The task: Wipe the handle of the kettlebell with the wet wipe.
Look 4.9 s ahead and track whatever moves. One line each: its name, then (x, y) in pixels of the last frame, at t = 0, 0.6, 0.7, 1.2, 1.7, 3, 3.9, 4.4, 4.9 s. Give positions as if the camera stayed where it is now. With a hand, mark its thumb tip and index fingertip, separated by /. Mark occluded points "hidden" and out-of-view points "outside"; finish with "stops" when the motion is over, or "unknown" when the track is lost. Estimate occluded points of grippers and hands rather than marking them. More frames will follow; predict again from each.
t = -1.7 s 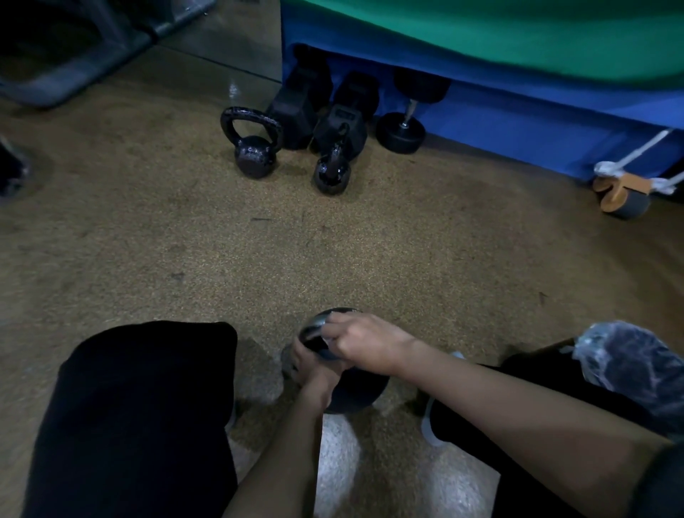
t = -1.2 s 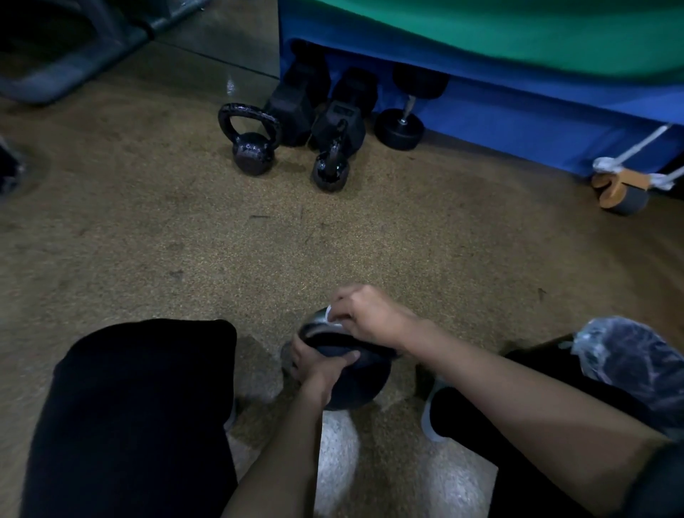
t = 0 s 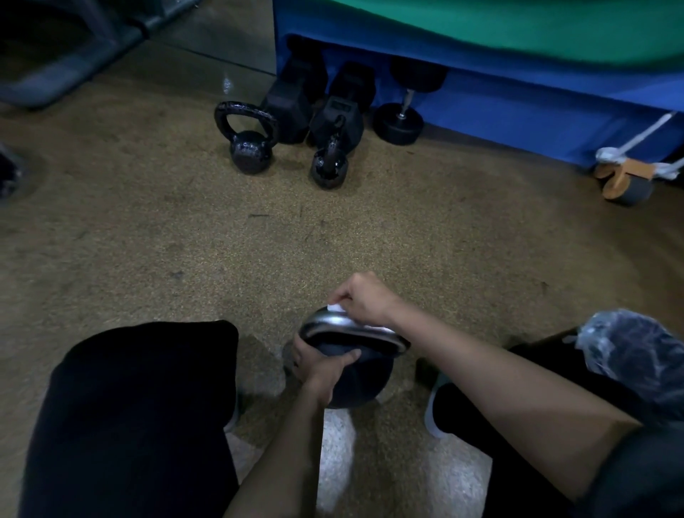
white wet wipe: (336, 309) (335, 308) (337, 308) (333, 307) (327, 314) hidden (324, 319) (323, 315) (325, 310)
right hand: (343, 300)/(331, 303) (343, 303)/(331, 310) (342, 303)/(331, 307) (333, 300)/(325, 304) (338, 307)/(326, 315) (329, 342)/(327, 342) (315, 323)/(315, 321) (328, 309)/(316, 315) (331, 304)/(318, 310)

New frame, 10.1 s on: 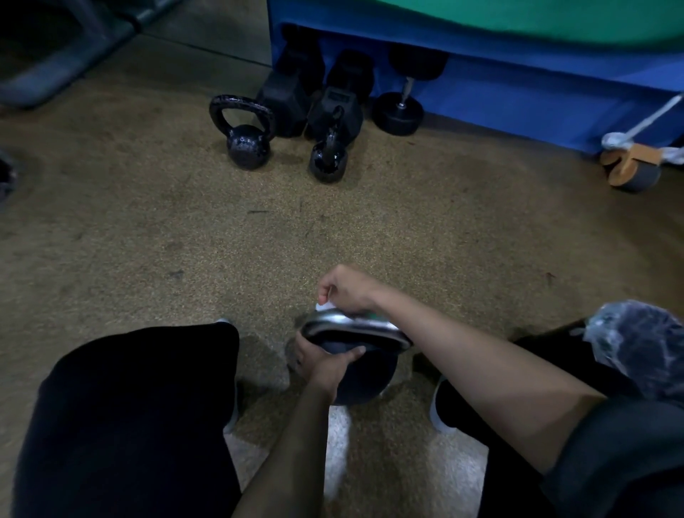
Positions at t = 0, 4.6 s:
right hand: (340, 295)/(322, 304) (312, 317)/(310, 310)

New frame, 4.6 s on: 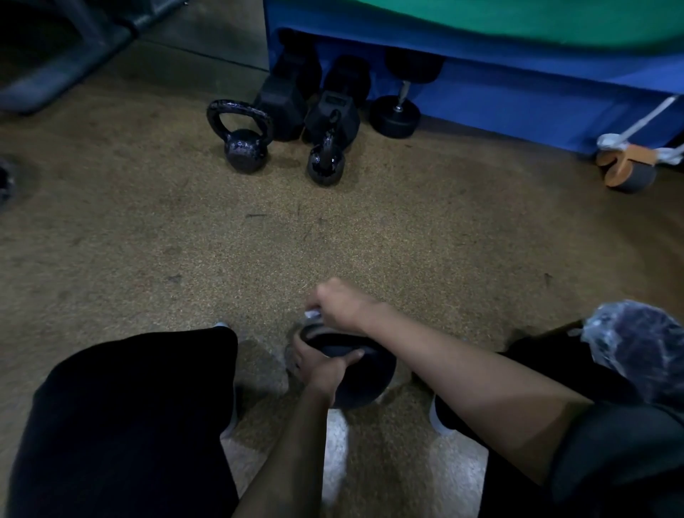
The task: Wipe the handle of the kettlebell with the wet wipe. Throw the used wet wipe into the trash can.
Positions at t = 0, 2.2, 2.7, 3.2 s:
white wet wipe: (312, 314) hidden (335, 279) (527, 267)

